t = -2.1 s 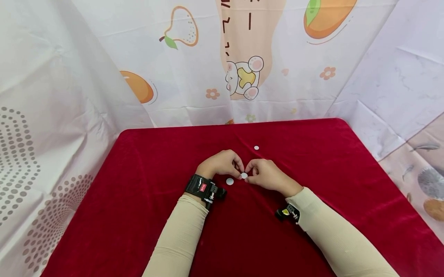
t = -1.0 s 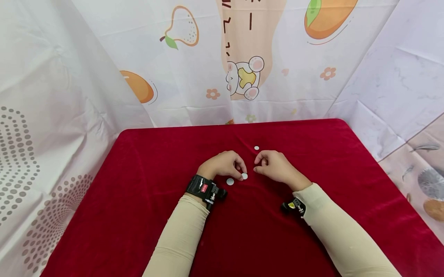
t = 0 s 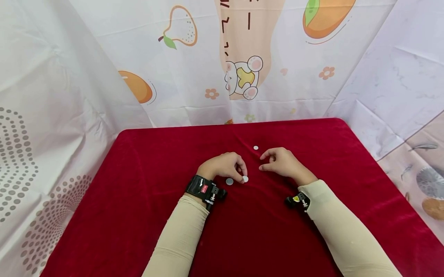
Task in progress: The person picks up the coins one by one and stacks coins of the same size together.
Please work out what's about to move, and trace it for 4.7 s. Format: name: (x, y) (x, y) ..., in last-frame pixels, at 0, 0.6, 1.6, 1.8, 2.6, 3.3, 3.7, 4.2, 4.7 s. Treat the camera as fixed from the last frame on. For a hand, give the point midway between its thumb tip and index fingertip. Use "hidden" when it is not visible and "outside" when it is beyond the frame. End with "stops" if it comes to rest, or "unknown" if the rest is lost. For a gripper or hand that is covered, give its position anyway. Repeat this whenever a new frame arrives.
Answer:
small silver coin: hidden (265, 168) (265, 168) (265, 168) (265, 168) (264, 171) (264, 174) (266, 180) (266, 181)
right hand: (260, 165) (263, 167) (264, 170) (265, 170) (266, 171) (265, 175) (264, 177) (266, 183) (265, 183)

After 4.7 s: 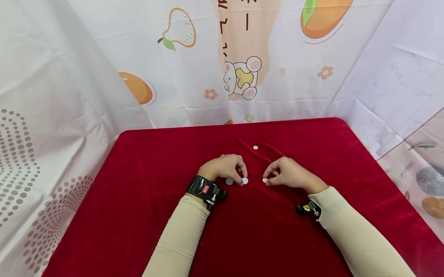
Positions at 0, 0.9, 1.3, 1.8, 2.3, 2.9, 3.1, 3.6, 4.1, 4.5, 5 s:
left hand: (243, 182) (243, 183) (244, 182) (245, 180) (246, 175) (248, 168) (248, 165) (253, 152) (255, 148) stops

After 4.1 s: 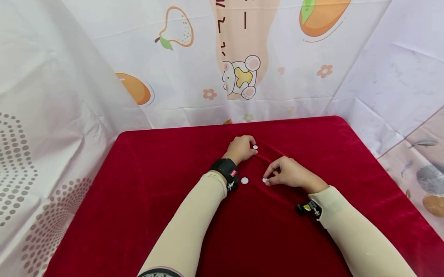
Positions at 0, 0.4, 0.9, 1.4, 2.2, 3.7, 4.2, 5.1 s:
small silver coin: (255, 147) (255, 147) (256, 148) (256, 147) (256, 149) (260, 161) (260, 165) (261, 174)
left hand: (254, 148) (254, 149) (255, 149) (255, 149) (255, 150) (259, 163) (260, 167) (260, 177)

